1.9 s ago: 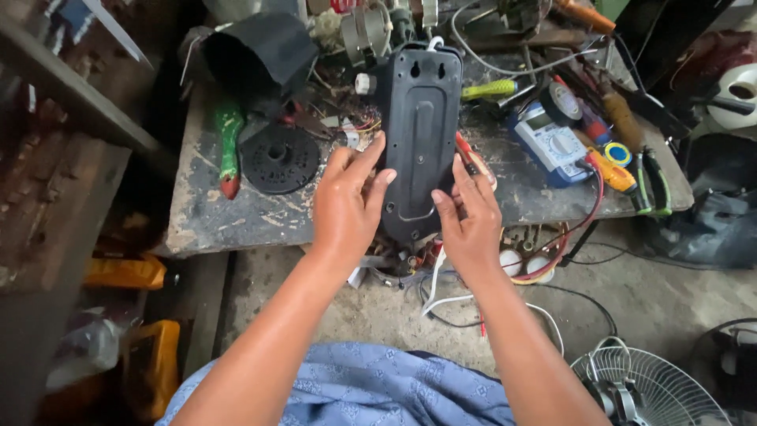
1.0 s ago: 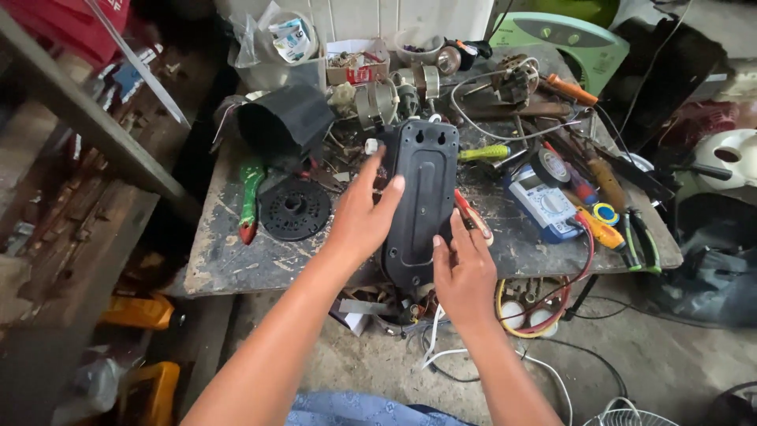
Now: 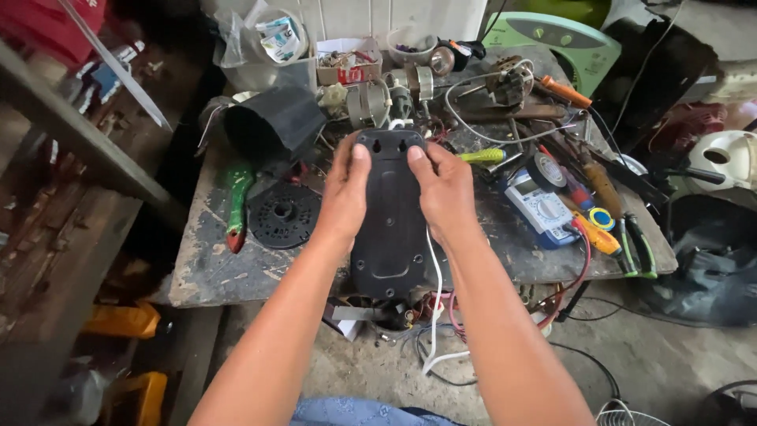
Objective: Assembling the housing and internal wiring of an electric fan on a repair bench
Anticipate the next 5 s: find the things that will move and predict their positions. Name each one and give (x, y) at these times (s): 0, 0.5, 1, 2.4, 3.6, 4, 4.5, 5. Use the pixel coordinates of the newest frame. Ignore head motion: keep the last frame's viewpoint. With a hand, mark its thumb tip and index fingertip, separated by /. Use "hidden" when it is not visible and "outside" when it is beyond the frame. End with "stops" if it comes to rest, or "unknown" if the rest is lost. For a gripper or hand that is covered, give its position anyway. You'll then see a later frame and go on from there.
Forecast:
black plastic fan base with white cord: (389, 213) (376, 216) (375, 217) (381, 214) (402, 205) (455, 185) (446, 199) (449, 193)
left hand: (361, 145)/(364, 132) (348, 145)/(354, 134) (343, 153)/(348, 132) (381, 197)/(353, 162) (385, 217)/(362, 163) (266, 150)/(268, 136) (287, 235)/(287, 208) (277, 233)/(285, 207)
right hand: (418, 147)/(410, 147) (391, 128)/(387, 123) (389, 130)/(386, 120) (394, 174)/(403, 164) (417, 220)/(421, 201) (463, 196)/(462, 183) (452, 207)/(449, 192) (457, 196)/(454, 183)

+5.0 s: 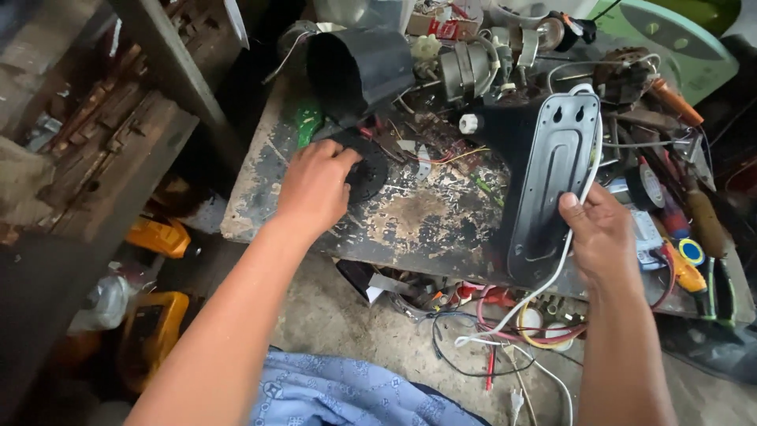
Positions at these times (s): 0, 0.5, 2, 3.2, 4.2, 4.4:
curved silver metal bracket: hidden hidden (440, 189) (454, 322) (446, 310) (444, 306)
left hand: (341, 186)/(355, 160) (431, 185)/(413, 181) (400, 173)/(408, 165) (443, 315)/(442, 325) (439, 293)/(442, 312) (422, 294)/(431, 313)
right hand: (563, 192)/(554, 176) (565, 199)/(556, 186) (483, 235)/(485, 215) (467, 307)/(464, 299) (476, 329)/(452, 331) (503, 329)/(484, 336)

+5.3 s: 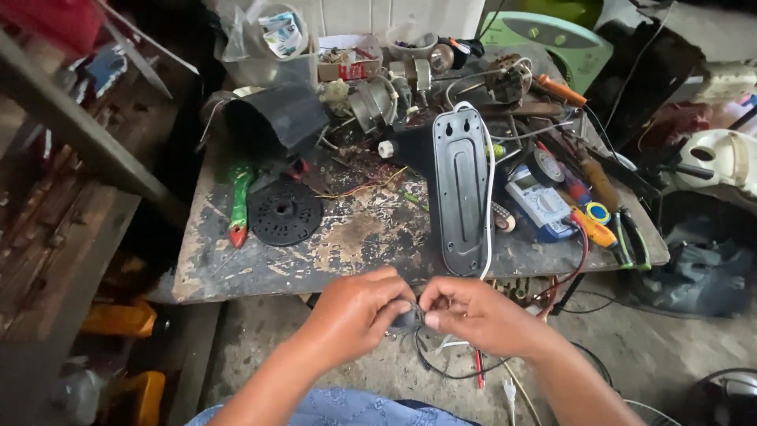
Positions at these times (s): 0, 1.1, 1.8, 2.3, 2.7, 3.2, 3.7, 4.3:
black plastic fan base with white cord: (460, 192) (463, 186) (435, 197) (434, 195) (437, 196) (428, 201) (438, 200) (451, 197)
curved silver metal bracket: (408, 317) (440, 186) (428, 122) (433, 122) (433, 118) (421, 121) (434, 117) (450, 114)
left hand: (403, 307)/(407, 317) (418, 193)/(417, 196) (410, 121)/(413, 114) (418, 123)/(416, 118) (406, 153)/(413, 115) (400, 156)/(399, 123) (422, 147)/(419, 115) (434, 144)/(431, 119)
right hand: (424, 322)/(422, 322) (455, 249)/(494, 180) (420, 252)/(470, 175) (393, 202)/(453, 127) (399, 197)/(453, 130) (410, 196)/(449, 136) (434, 199)/(466, 146) (373, 224)/(370, 217)

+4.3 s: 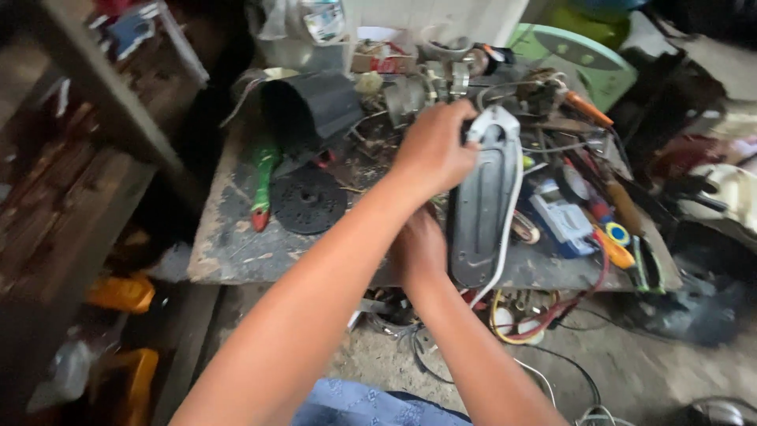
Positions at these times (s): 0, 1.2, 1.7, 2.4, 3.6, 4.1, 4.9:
curved silver metal bracket: (496, 117) (488, 112) (484, 110) (497, 111) (516, 116) (510, 115) (503, 126)
left hand: (475, 146)/(474, 119) (460, 143)/(462, 122) (460, 141)/(458, 134) (467, 141)/(463, 126) (500, 113)/(505, 96) (490, 112)/(498, 107) (484, 119)/(487, 115)
right hand: (396, 219)/(394, 212) (399, 196)/(398, 198) (395, 277)/(394, 279) (516, 162)/(511, 165) (522, 167)/(516, 167) (519, 166)/(512, 166) (518, 156)/(516, 155)

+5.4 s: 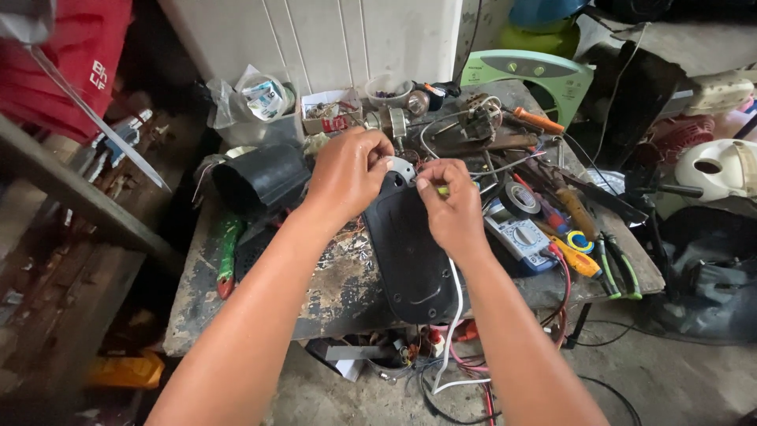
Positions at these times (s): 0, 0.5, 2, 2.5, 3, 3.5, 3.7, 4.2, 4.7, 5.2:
black plastic fan base with white cord: (412, 243) (406, 243) (398, 249) (394, 247) (401, 243) (403, 245) (391, 246) (389, 247) (389, 248) (398, 249)
right hand: (423, 181)/(421, 181) (419, 177)/(417, 180) (405, 177)/(428, 189) (350, 279)/(336, 272) (334, 291)/(321, 287) (346, 285)/(336, 277) (369, 225)/(365, 218) (368, 195)/(361, 202) (362, 202)/(351, 207) (367, 204)/(363, 205)

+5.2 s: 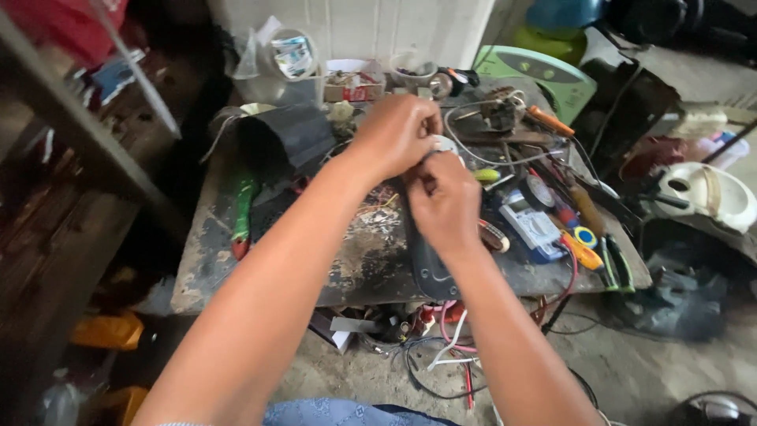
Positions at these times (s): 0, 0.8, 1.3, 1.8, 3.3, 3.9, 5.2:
red and cream screwdriver: (492, 235) (485, 228) (605, 176) (571, 174) (536, 192) (534, 170) (542, 172)
right hand: (417, 177)/(415, 177) (492, 250)/(498, 231) (630, 185)/(646, 168) (599, 188)/(609, 164) (565, 219)/(569, 176) (558, 147)/(591, 156) (554, 148)/(584, 166)

